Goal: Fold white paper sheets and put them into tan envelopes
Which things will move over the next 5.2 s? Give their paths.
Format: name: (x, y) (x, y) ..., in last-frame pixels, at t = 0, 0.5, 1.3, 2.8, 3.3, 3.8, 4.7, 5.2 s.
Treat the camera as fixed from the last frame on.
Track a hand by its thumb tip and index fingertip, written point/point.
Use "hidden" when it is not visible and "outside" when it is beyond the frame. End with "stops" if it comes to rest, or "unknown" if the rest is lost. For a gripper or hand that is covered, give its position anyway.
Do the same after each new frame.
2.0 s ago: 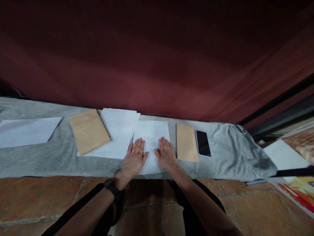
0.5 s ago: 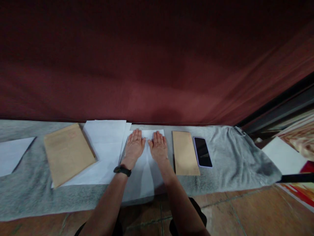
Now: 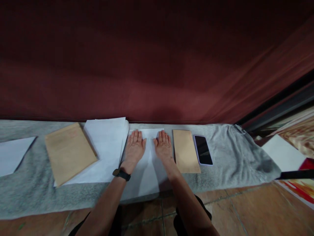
white paper sheet: (147, 161) (147, 161) (147, 161) (147, 161) (147, 160) (147, 158) (152, 159) (150, 152)
left hand: (144, 140)/(139, 133) (144, 147)/(139, 137) (146, 175)/(145, 160) (137, 196)/(143, 177) (125, 188)/(136, 180) (126, 173)/(126, 175) (131, 168)/(131, 160) (118, 159)/(115, 157)
right hand: (155, 140)/(160, 132) (152, 149)/(158, 139) (152, 179)/(154, 162) (154, 185)/(157, 165) (165, 172)/(161, 164) (172, 174)/(163, 169) (172, 162)/(171, 155) (171, 163)/(167, 158)

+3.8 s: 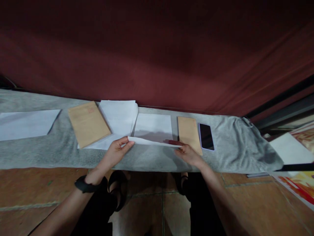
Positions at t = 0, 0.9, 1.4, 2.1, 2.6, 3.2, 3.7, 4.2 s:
white paper sheet: (154, 134) (157, 138) (157, 128) (155, 141) stops
left hand: (135, 143)/(135, 146) (139, 142)/(139, 137) (130, 129)/(127, 128) (142, 134)/(136, 123) (143, 135)/(144, 126) (152, 141)/(147, 130) (158, 132)/(158, 124) (159, 130)/(158, 123)
right hand: (175, 151)/(167, 146) (175, 143)/(175, 137) (176, 140)/(172, 136) (173, 135)/(172, 137) (161, 143)/(160, 134) (159, 145)/(164, 134) (162, 137)/(161, 130) (167, 130)/(167, 126)

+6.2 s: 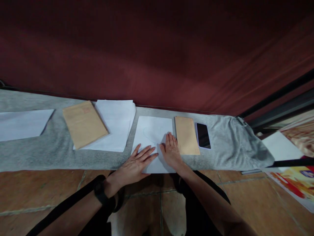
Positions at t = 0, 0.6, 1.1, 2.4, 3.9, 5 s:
white paper sheet: (154, 143) (154, 143) (154, 143) (152, 133) (152, 137) (152, 136)
left hand: (149, 172)/(158, 157) (148, 171)/(156, 157) (149, 176)/(158, 157) (135, 139)/(135, 135) (150, 143)/(150, 134) (148, 135)/(144, 126)
right hand: (162, 145)/(167, 135) (163, 144)/(169, 134) (163, 144)/(167, 133) (169, 141)/(169, 145) (164, 138)/(163, 132) (153, 134)/(157, 127)

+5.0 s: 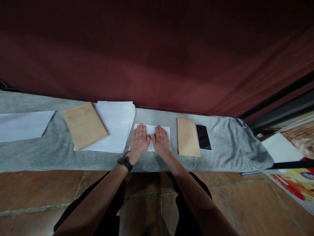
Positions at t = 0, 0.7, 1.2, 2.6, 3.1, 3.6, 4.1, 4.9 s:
left hand: (148, 136)/(144, 127) (143, 138)/(139, 128) (153, 151)/(155, 139) (148, 145)/(144, 134) (153, 137)/(154, 128) (147, 135)/(145, 126) (144, 138)/(139, 129) (146, 150)/(144, 138)
right hand: (153, 135)/(157, 128) (160, 137)/(167, 130) (149, 146)/(151, 135) (160, 142)/(165, 134) (152, 134)/(154, 128) (156, 135)/(161, 127) (161, 136)/(169, 128) (153, 151)/(159, 139)

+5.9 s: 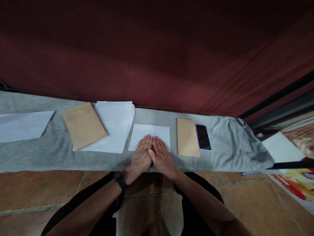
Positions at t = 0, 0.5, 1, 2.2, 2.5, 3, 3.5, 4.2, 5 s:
white paper sheet: (150, 138) (150, 138) (150, 138) (150, 138) (150, 138) (150, 138) (150, 138) (150, 138) (155, 126)
left hand: (150, 151)/(152, 139) (144, 143)/(140, 133) (152, 137)/(153, 128) (146, 136)/(142, 126) (147, 147)/(150, 135) (145, 145)/(141, 134) (151, 153)/(153, 143) (145, 151)/(152, 145) (140, 133)/(130, 118)
right hand: (150, 151)/(153, 140) (158, 146)/(164, 136) (152, 133)/(153, 127) (158, 136)/(166, 128) (148, 146)/(151, 135) (155, 146)/(160, 135) (158, 145)/(162, 134) (155, 148)/(155, 139) (163, 136)/(159, 131)

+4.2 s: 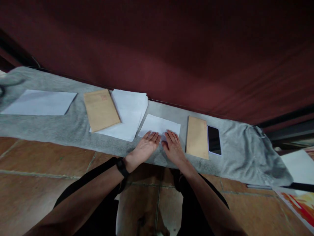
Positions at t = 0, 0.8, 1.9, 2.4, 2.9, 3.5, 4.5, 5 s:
white paper sheet: (160, 130) (167, 121) (162, 137) (158, 138) (162, 130) stops
left hand: (153, 143)/(161, 139) (152, 125)/(145, 109) (155, 137)/(155, 123) (152, 132)/(156, 128) (164, 138)/(163, 127) (158, 139)/(160, 129) (154, 138)/(150, 126) (153, 139)/(148, 127)
right hand: (163, 143)/(164, 133) (173, 132)/(170, 126) (172, 137)/(171, 128) (174, 133)/(174, 128) unknown

